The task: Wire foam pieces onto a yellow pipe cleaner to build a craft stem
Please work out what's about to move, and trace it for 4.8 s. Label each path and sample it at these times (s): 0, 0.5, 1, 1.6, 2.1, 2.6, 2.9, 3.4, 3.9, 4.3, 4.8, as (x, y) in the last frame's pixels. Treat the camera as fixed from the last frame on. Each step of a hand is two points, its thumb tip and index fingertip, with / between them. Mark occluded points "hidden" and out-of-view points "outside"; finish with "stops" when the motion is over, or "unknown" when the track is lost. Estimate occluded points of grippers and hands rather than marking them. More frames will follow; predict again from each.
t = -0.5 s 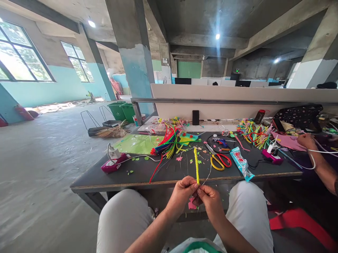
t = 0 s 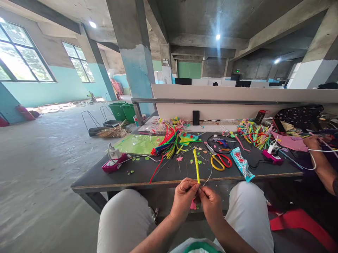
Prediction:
yellow pipe cleaner stem: (196, 167) (198, 167) (195, 169) (195, 167) (194, 168) (195, 168) (194, 168) (193, 171) (193, 171) (193, 173) (193, 176)
thin silver wire: (187, 167) (187, 168) (187, 170) (189, 170) (177, 149) (178, 156) (179, 152) (196, 147) (197, 148) (206, 156) (207, 164)
left hand: (198, 185)/(199, 190) (198, 186)/(198, 189) (197, 188)/(195, 189) (199, 189)/(198, 186) (178, 156)/(180, 153) (180, 157)/(181, 155) (180, 154)/(182, 150) (195, 153)/(199, 149) (194, 152)/(200, 149) (202, 153)/(208, 157) (204, 159)/(208, 165)

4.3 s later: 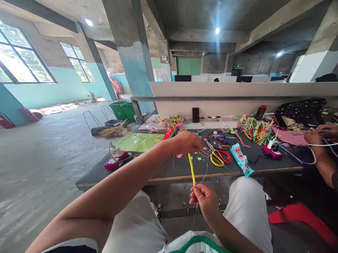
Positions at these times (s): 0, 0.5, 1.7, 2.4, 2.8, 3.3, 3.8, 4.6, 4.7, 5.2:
yellow pipe cleaner stem: (192, 169) (191, 172) (209, 155) (201, 158) (201, 158) (199, 159) (198, 158) stops
thin silver wire: (203, 152) (204, 160) hidden (194, 176) (183, 162) (181, 161) (180, 162) (181, 163) (178, 169) (204, 190)
left hand: (199, 149)/(205, 153) (202, 155)/(205, 161) (185, 150)/(187, 146) (195, 172)/(194, 173) (184, 166)/(191, 171) (183, 165)/(188, 170) (183, 166)/(186, 172) (180, 168)/(182, 168) (181, 172)/(181, 170) (201, 183)/(205, 176)
right hand: (194, 187)/(191, 192) (194, 188)/(191, 193) (208, 175)/(204, 178) (201, 179)/(197, 180) (201, 179)/(198, 182) (201, 179)/(198, 181) (200, 179)/(197, 181) (199, 179)/(196, 182) (199, 179)/(196, 182) (199, 184)/(197, 191)

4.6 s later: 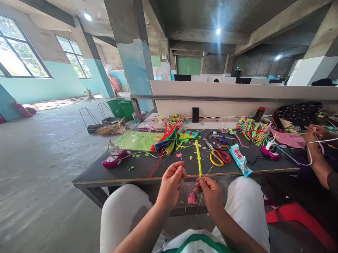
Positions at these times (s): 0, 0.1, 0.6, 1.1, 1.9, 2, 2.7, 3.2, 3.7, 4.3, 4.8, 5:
yellow pipe cleaner stem: (199, 158) (199, 158) (197, 158) (197, 160) (187, 163) (189, 163) (191, 165) (188, 165) (188, 166) (185, 168) (189, 167) (196, 161)
thin silver wire: (182, 162) (180, 167) (205, 189) (205, 189) (205, 185) (204, 184) (172, 154) (172, 154) (176, 146) (183, 145) (185, 141) (179, 146)
left hand: (182, 167)/(183, 167) (183, 171)/(182, 169) (202, 182)/(206, 175) (202, 181)/(205, 179) (199, 179)/(200, 184) (200, 179)/(201, 184) (173, 157)/(175, 154) (169, 158)/(172, 157) (174, 152)/(176, 147) (181, 150)/(184, 148) (181, 146)/(184, 141) (179, 151)/(180, 147)
right hand: (200, 178)/(197, 181) (200, 178)/(197, 181) (199, 183)/(198, 190) (199, 184)/(197, 191) (195, 192)/(194, 198) (195, 190)/(194, 198) (193, 185)/(191, 190) (193, 186)/(190, 190) (191, 186)/(188, 191) (189, 189)/(186, 194) (190, 188)/(187, 192) (195, 181)/(193, 185)

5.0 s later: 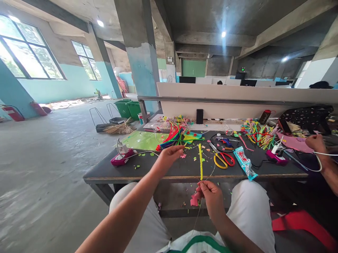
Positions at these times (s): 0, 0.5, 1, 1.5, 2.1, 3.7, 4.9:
yellow pipe cleaner stem: (201, 162) (205, 160) (200, 162) (203, 160) (198, 160) (183, 175) (193, 160)
thin silver wire: (185, 147) (194, 160) (195, 171) (198, 178) (178, 182) (181, 200) hidden
left hand: (185, 151)/(186, 147) (195, 167)/(195, 173) (203, 183)/(204, 182) (194, 182)/(198, 182) (176, 184)/(178, 187) (181, 203)/(181, 205) (207, 199)/(205, 201)
right hand: (201, 182)/(198, 185) (205, 179)/(202, 182) (201, 182)/(197, 184) (203, 180)/(199, 183) (199, 180)/(196, 185) (191, 200)/(188, 207) (201, 178)/(200, 183)

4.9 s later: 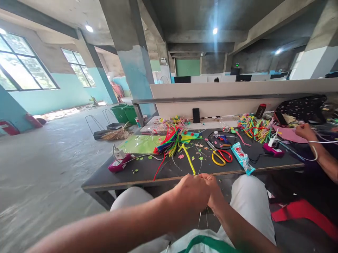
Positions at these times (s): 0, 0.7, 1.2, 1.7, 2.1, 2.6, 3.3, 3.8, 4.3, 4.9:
yellow pipe cleaner stem: (189, 160) (192, 162) (181, 172) (177, 168) (187, 156) (166, 142) (189, 154) (194, 156) (200, 162) (218, 206)
thin silver wire: hidden (189, 190) (185, 191) (191, 171) (175, 166) (179, 164) hidden hidden hidden (174, 183)
left hand: (202, 197)/(201, 199) (185, 194)/(182, 201) (191, 189)/(186, 193) (200, 179)/(199, 181) (190, 181)/(194, 177) (175, 162)/(176, 163) (180, 174)/(182, 175) (184, 179)/(185, 178) (185, 182)/(188, 181) (194, 201)/(201, 194)
right hand: (196, 177)/(197, 182) (201, 187)/(198, 192) (191, 198)/(190, 203) (186, 192)/(184, 198) (191, 179)/(189, 186) (191, 177)/(187, 175) (183, 174)/(181, 173) (186, 176)/(186, 175) (206, 180)/(202, 177) (203, 199)/(200, 199)

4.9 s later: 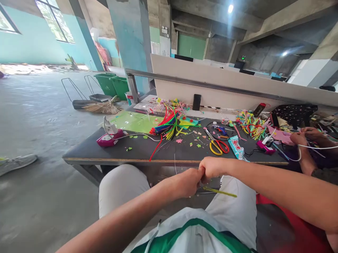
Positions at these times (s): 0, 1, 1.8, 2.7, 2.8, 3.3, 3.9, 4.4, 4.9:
yellow pipe cleaner stem: (220, 192) (223, 188) hidden (230, 172) hidden hidden hidden (228, 169) (225, 168)
thin silver wire: (175, 166) (173, 163) hidden hidden hidden hidden (170, 176) (168, 179) (166, 183)

